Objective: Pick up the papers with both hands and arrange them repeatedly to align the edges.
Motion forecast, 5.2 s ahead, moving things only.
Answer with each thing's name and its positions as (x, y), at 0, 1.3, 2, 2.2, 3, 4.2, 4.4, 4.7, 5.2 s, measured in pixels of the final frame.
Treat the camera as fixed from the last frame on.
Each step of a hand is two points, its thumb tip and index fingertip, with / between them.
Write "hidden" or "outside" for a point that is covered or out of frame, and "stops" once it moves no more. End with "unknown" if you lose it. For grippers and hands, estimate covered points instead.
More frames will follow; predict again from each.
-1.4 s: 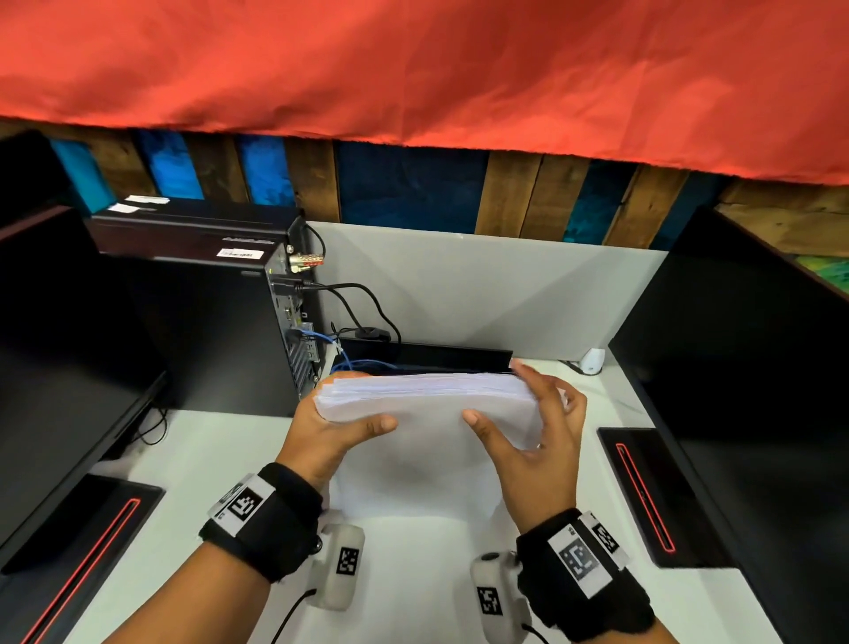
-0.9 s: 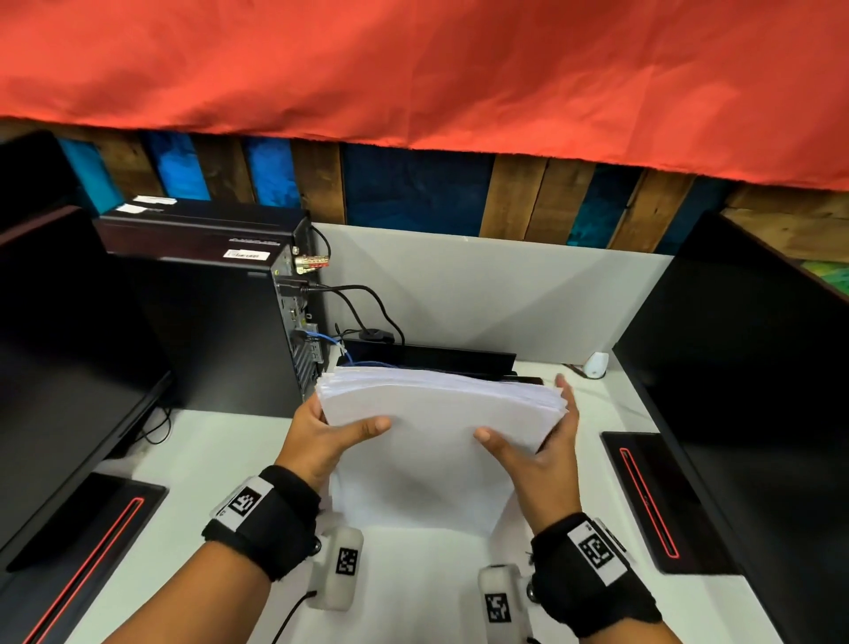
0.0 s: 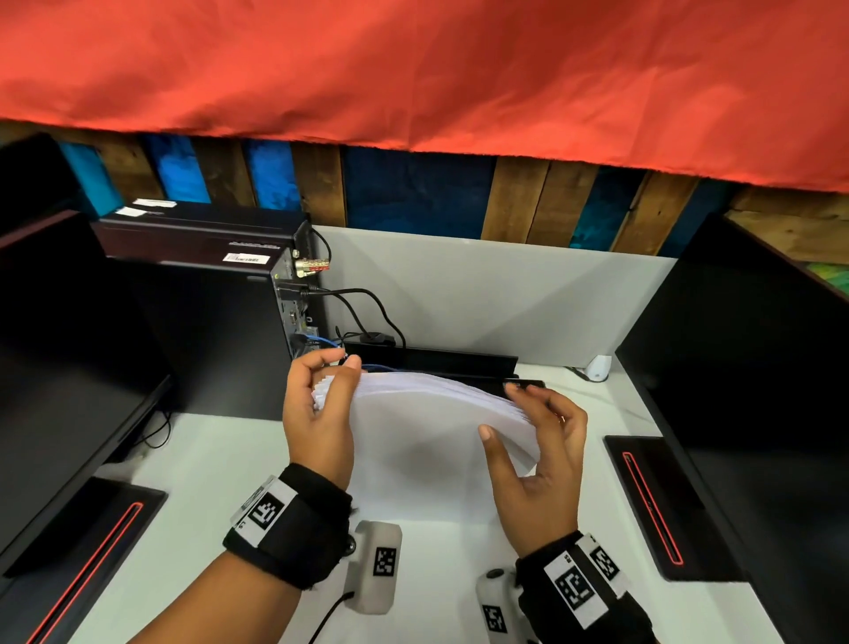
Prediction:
left hand: (354, 360)/(346, 352) (340, 371)/(365, 368) (391, 403)/(383, 374) (399, 394)/(369, 368) (398, 434)/(383, 394) (404, 438)/(381, 388) (400, 437)/(387, 391) (402, 440)/(389, 390) (401, 446)/(387, 397)
right hand: (484, 427)/(509, 383) (470, 453)/(497, 404) (481, 418)/(493, 402) (504, 401)/(547, 362) (501, 415)/(555, 369) (508, 416)/(508, 380) (505, 413)/(493, 380) (485, 418)/(493, 380) (492, 415)/(511, 375)

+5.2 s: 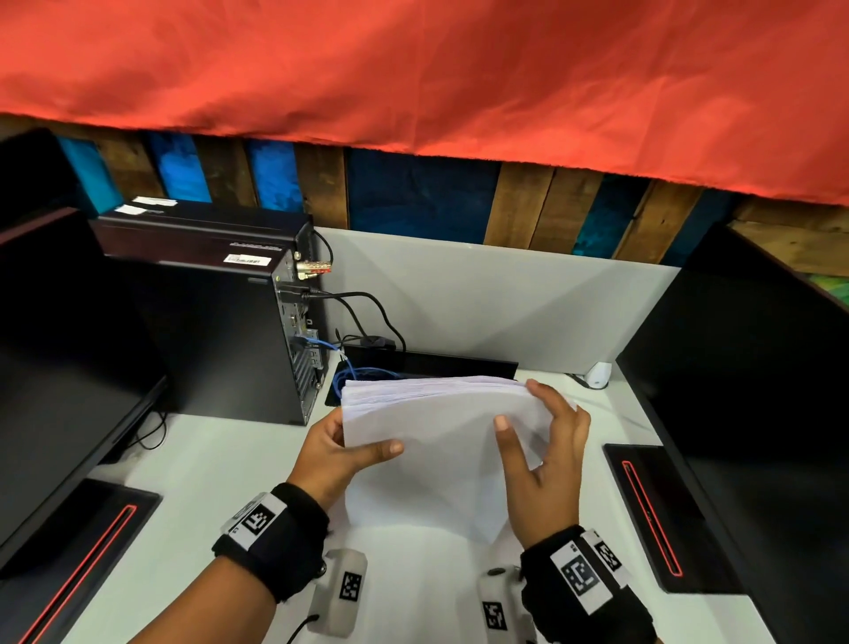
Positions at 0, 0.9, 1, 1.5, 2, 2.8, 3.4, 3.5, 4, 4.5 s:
stack of white paper: (439, 453) (432, 429) (435, 445) (429, 452) (431, 453) (437, 454) (441, 436) (439, 429) (437, 446) (436, 449)
left hand: (402, 455)/(388, 403) (365, 404)/(367, 385) (365, 403)/(368, 382) (362, 380)/(359, 370) (354, 375)/(363, 366) (393, 448)/(383, 427) (363, 422)/(367, 394) (366, 418)/(363, 387) (381, 413)/(366, 381) (395, 389)/(371, 370)
right hand: (495, 425)/(516, 385) (500, 423)/(508, 398) (505, 421)/(514, 395) (505, 421)/(504, 386) (506, 422)/(518, 393) (495, 464)/(501, 433) (507, 441)/(512, 412) (504, 437)/(516, 406) (503, 428)/(518, 401) (519, 424)/(515, 377)

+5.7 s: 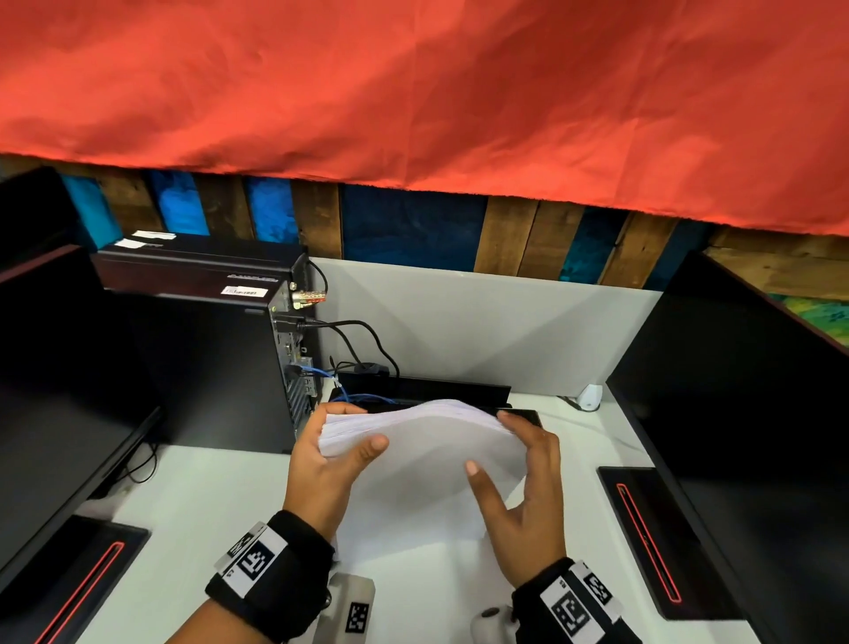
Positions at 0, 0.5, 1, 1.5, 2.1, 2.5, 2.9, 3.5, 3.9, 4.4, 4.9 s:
stack of white paper: (422, 475) (429, 489) (417, 451) (418, 469) (419, 475) (419, 481) (418, 483) (422, 484) (421, 484) (400, 410) (429, 454)
left hand: (390, 449)/(366, 417) (388, 518)/(382, 469) (380, 471)/(376, 462) (388, 461)/(378, 453) (396, 464)/(383, 456) (389, 446)/(373, 419) (347, 402)/(370, 403) (393, 483)/(381, 441) (384, 472)/(377, 440) (345, 414)/(354, 406) (335, 502)/(334, 473)
right hand: (475, 462)/(499, 418) (464, 521)/(482, 472) (462, 483)/(466, 497) (456, 472)/(460, 471) (449, 478)/(462, 472) (466, 449)/(506, 402) (489, 442)/(484, 415) (460, 482)/(476, 460) (460, 496)/(469, 475) (490, 495)/(491, 467) (511, 490)/(526, 475)

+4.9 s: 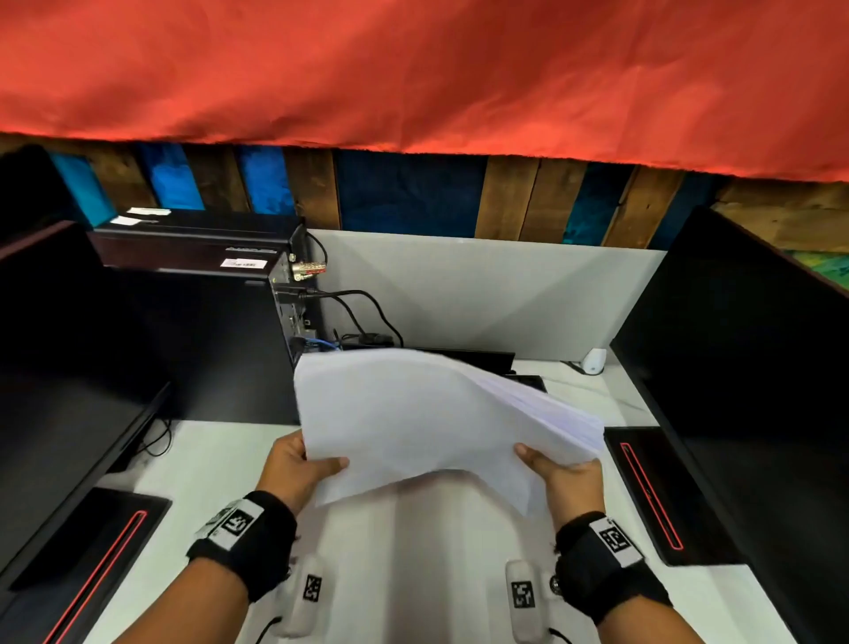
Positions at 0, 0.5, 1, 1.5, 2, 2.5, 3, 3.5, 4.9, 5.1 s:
stack of white paper: (435, 417) (421, 443) (425, 467) (428, 459) (430, 461) (430, 464) (424, 462) (427, 469) (424, 453) (423, 449)
left hand: (346, 465)/(343, 438) (347, 461)/(336, 433) (341, 439)/(345, 436) (317, 425)/(332, 427) (352, 453)/(333, 419) (360, 475)/(348, 444) (346, 458)/(338, 432) (354, 472)/(343, 439) (360, 472)/(348, 438) (363, 469)/(349, 436)
right hand: (517, 448)/(531, 433) (507, 457)/(515, 439) (514, 466)/(522, 434) (513, 467)/(511, 437) (510, 468)/(519, 428) (512, 482)/(542, 438) (507, 466)/(519, 453) (507, 478)/(522, 458) (503, 455)/(511, 419) (504, 461)/(537, 406)

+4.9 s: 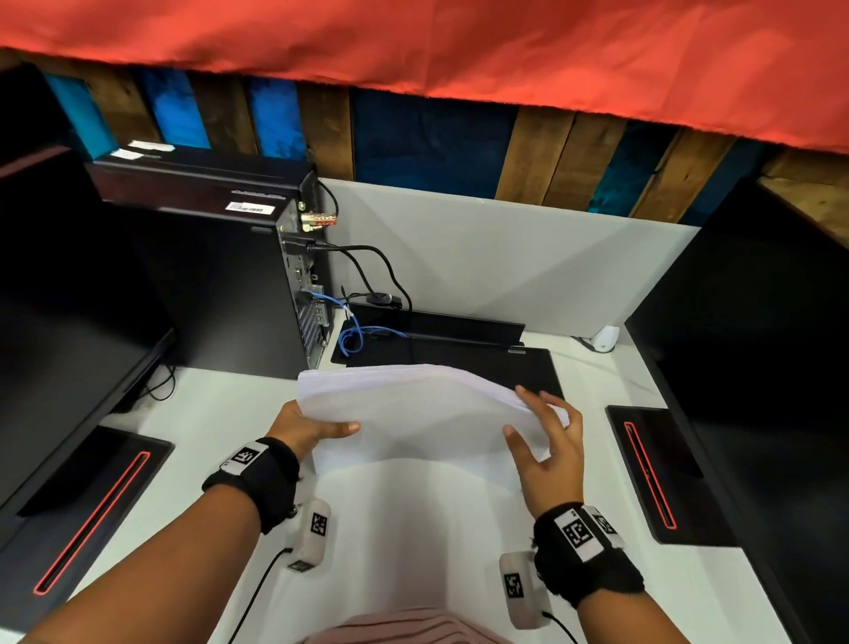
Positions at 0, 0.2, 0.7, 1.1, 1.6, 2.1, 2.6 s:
stack of white paper: (427, 417) (426, 413) (428, 413) (428, 420) (429, 430) (458, 422) (528, 506)
left hand: (362, 431)/(351, 396) (365, 428)/(352, 395) (358, 416)/(350, 384) (351, 414)/(346, 383) (355, 420)/(352, 394) (394, 392)/(346, 373) (475, 489)/(482, 484)
right hand: (508, 425)/(519, 389) (508, 431)/(547, 379) (515, 428)/(527, 409) (512, 425)/(530, 402) (451, 401)/(457, 384) (528, 401)/(528, 400) (578, 492)/(583, 501)

